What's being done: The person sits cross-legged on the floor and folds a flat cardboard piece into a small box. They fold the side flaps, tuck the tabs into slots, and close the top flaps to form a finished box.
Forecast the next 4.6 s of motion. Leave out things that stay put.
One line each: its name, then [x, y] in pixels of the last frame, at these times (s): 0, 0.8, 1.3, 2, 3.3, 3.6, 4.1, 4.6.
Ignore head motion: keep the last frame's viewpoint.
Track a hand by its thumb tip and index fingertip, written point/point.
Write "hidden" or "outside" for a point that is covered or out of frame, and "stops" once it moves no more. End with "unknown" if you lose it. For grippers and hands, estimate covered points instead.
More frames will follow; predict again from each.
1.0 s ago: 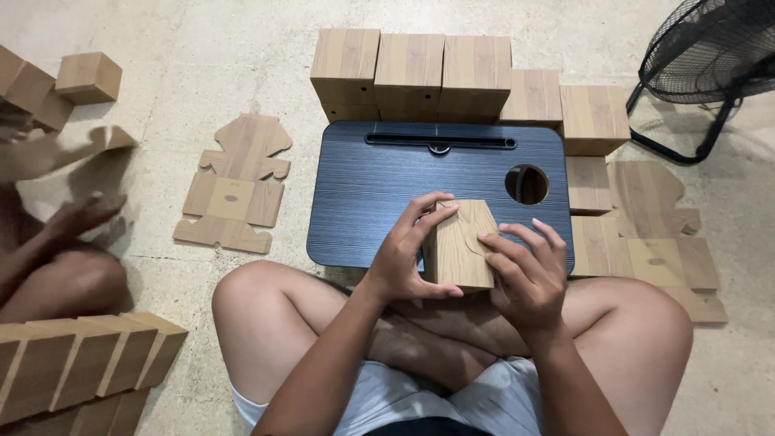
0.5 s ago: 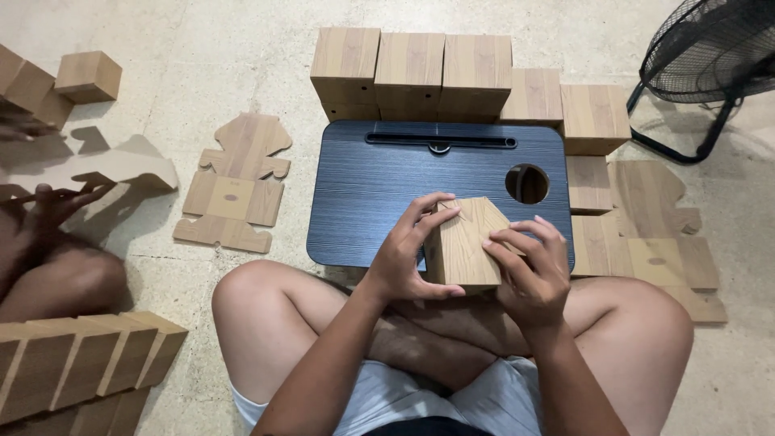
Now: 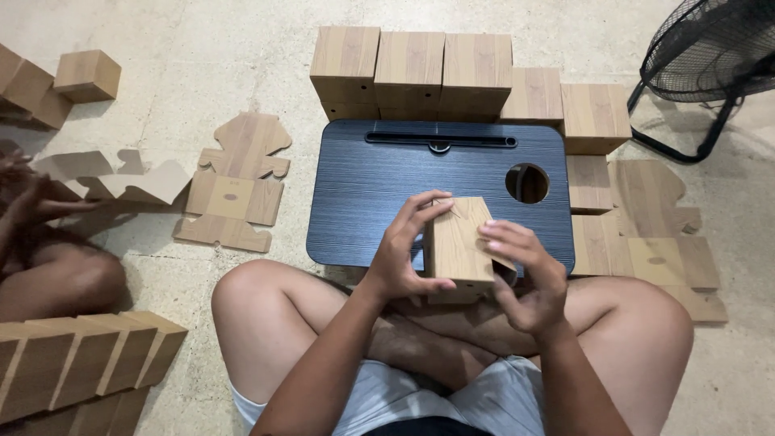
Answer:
small wood-grain cardboard box: [461, 247] [452, 254] [463, 242] [456, 231] [467, 243] [476, 251] [469, 242] [469, 243]
left hand: [459, 291]/[450, 202] [427, 236]/[442, 194] [462, 271]/[439, 186] [434, 227]/[417, 178] [444, 243]/[433, 180] [463, 274]/[449, 188] [439, 300]/[448, 185] [451, 249]/[442, 188]
right hand: [491, 270]/[489, 240] [477, 282]/[474, 206] [506, 245]/[483, 207] [473, 252]/[465, 245] [519, 265]/[528, 195] [523, 256]/[507, 197] [495, 296]/[523, 198] [492, 301]/[504, 203]

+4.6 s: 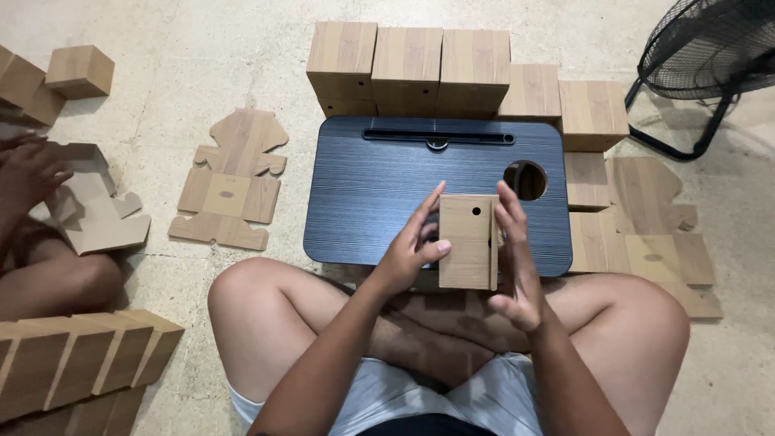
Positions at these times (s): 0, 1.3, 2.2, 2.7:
right hand: [491, 300]/[503, 201] [507, 245]/[506, 192] [520, 242]/[503, 195] [513, 240]/[506, 195]

